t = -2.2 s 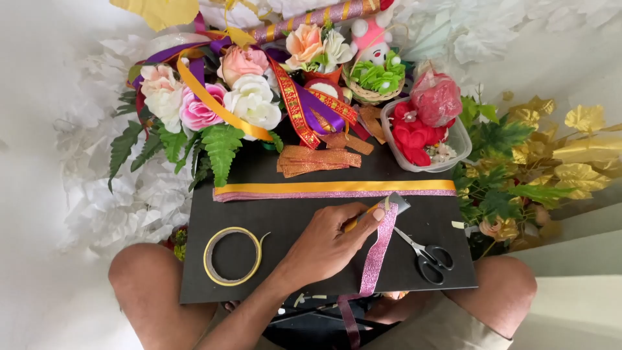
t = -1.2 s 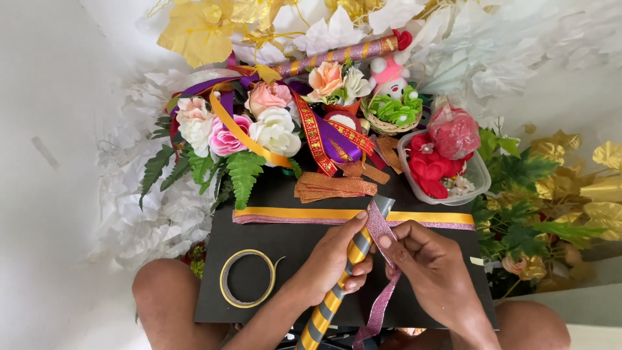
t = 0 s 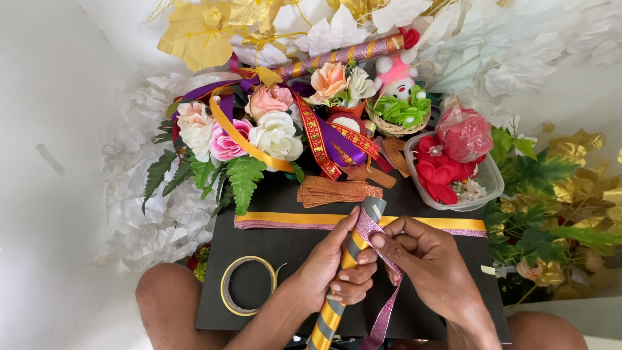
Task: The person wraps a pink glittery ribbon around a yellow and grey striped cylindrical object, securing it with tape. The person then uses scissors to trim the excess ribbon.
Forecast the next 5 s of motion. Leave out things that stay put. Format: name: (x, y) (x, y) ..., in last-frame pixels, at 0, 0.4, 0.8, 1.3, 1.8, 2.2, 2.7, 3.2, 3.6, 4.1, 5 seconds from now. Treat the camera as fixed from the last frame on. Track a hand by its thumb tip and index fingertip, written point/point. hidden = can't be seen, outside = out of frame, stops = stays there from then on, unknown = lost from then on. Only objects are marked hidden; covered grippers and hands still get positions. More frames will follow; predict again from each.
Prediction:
yellow and grey striped tube: (345, 275) (344, 276) (345, 275) (345, 278) (345, 281) (347, 277) (347, 278) (346, 282) (349, 283) (359, 279) (348, 271)
pink glittery ribbon: (399, 277) (400, 277) (401, 274) (401, 276) (405, 281) (406, 274) (406, 276) (405, 277) (410, 279) (417, 272) (409, 274)
left hand: (357, 207)/(360, 262) (356, 205)/(359, 260) (356, 206)/(359, 261) (357, 210)/(357, 265) (359, 214)/(354, 268) (359, 204)/(362, 261) (356, 205)/(360, 263) (354, 208)/(358, 267) (357, 210)/(362, 271) (373, 220)/(388, 268) (364, 206)/(364, 259)
right hand: (377, 241)/(379, 250) (378, 243)/(381, 251) (379, 240)/(379, 249) (377, 241)/(379, 249) (377, 245)/(360, 234) (384, 242)/(381, 258) (382, 241)/(381, 252) (378, 242)/(374, 233) (380, 247)/(367, 249) (393, 238)/(383, 239) (384, 238)/(389, 258)

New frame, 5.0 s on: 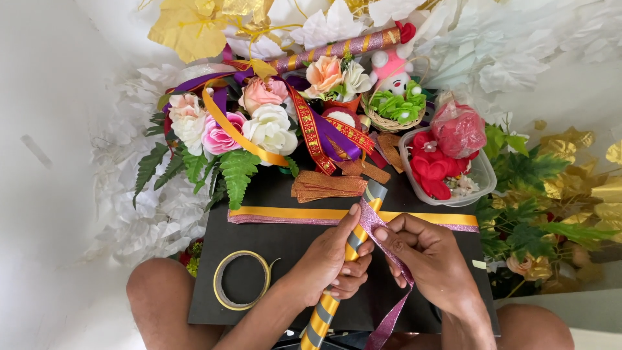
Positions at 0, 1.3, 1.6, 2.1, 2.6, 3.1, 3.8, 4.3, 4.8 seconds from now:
left hand: (359, 201)/(359, 254) (360, 211)/(358, 262) (361, 214)/(357, 263) (372, 218)/(371, 266) (360, 205)/(358, 257) (360, 204)/(359, 256) (358, 201)/(358, 252) (358, 203)/(357, 254) (359, 208)/(356, 261)
right hand: (379, 233)/(383, 253) (377, 237)/(380, 235) (376, 240)/(371, 250) (381, 236)/(375, 241) (377, 236)/(378, 252) (377, 235)/(380, 251) stops

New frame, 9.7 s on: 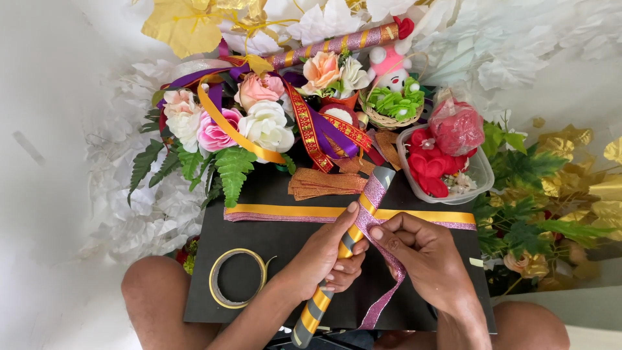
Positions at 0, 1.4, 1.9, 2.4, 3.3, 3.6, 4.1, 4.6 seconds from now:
yellow and grey striped tube: (343, 256) (348, 262) (352, 253) (342, 246) (345, 252) (345, 254) (347, 257) (356, 244)
left hand: (356, 200)/(354, 251) (360, 206)/(366, 266) (367, 212)/(360, 258) (353, 198)/(352, 246) (349, 197)/(352, 254) (350, 199)/(351, 258) (352, 205)/(351, 264) (368, 212)/(359, 262)
right hand: (376, 232)/(376, 246) (374, 237)/(364, 233) (375, 228)/(368, 226) (373, 232)/(374, 245) (370, 235)/(374, 248) (370, 237)/(373, 246) (370, 240)/(359, 236) (375, 232)/(368, 228)

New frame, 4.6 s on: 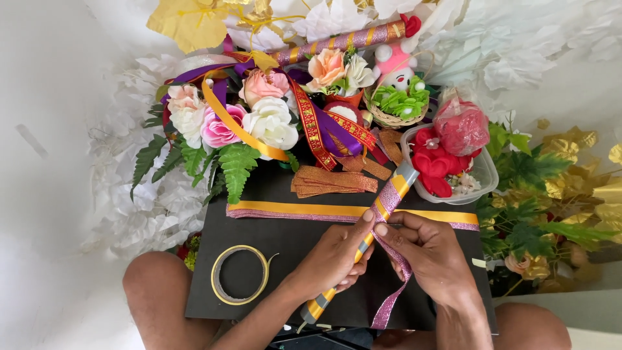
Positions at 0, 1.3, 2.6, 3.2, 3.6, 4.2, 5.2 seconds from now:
pink glittery ribbon: (395, 255) (390, 255) (391, 258) (389, 253) (383, 245) (383, 251) (386, 259)
left hand: (372, 210)/(361, 260) (362, 198)/(356, 253) (363, 205)/(363, 266) (368, 209)/(360, 256) (358, 199)/(353, 248) (356, 195)/(352, 248) (356, 201)/(352, 259)
right hand: (378, 230)/(371, 226) (376, 230)/(377, 244) (374, 233)/(368, 235) (373, 227)/(364, 226) (372, 233)/(372, 249) (373, 231)/(375, 244) (371, 237)/(361, 236)

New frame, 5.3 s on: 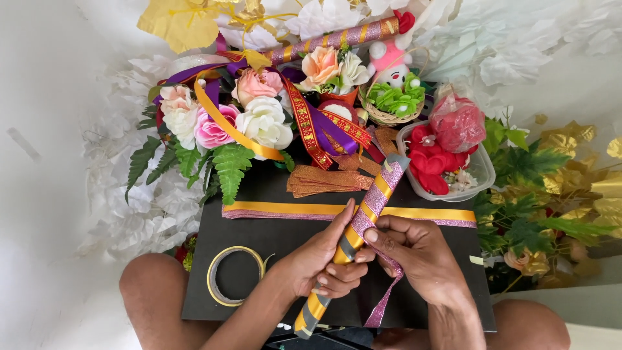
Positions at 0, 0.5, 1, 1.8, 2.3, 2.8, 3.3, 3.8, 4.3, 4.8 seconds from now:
yellow and grey striped tube: (351, 245) (359, 233) (350, 227) (352, 232) (355, 236) (357, 238) (362, 228) (355, 222) (353, 224) (355, 228)
left hand: (353, 201)/(355, 261) (366, 207)/(357, 256) (354, 197)/(348, 246) (355, 198)/(350, 251) (356, 205)/(350, 258) (359, 206)/(351, 259) (366, 209)/(357, 256) (356, 199)/(349, 250) (353, 195)/(349, 250) (352, 198)/(350, 255)
right hand: (369, 236)/(358, 233) (371, 227)/(363, 224) (372, 228)/(371, 238) (371, 230)/(374, 243) (372, 234)/(375, 237) (372, 236)/(363, 228) (373, 228)/(367, 223) (370, 231)/(365, 234) (371, 231)/(371, 242) (370, 236)/(366, 240)

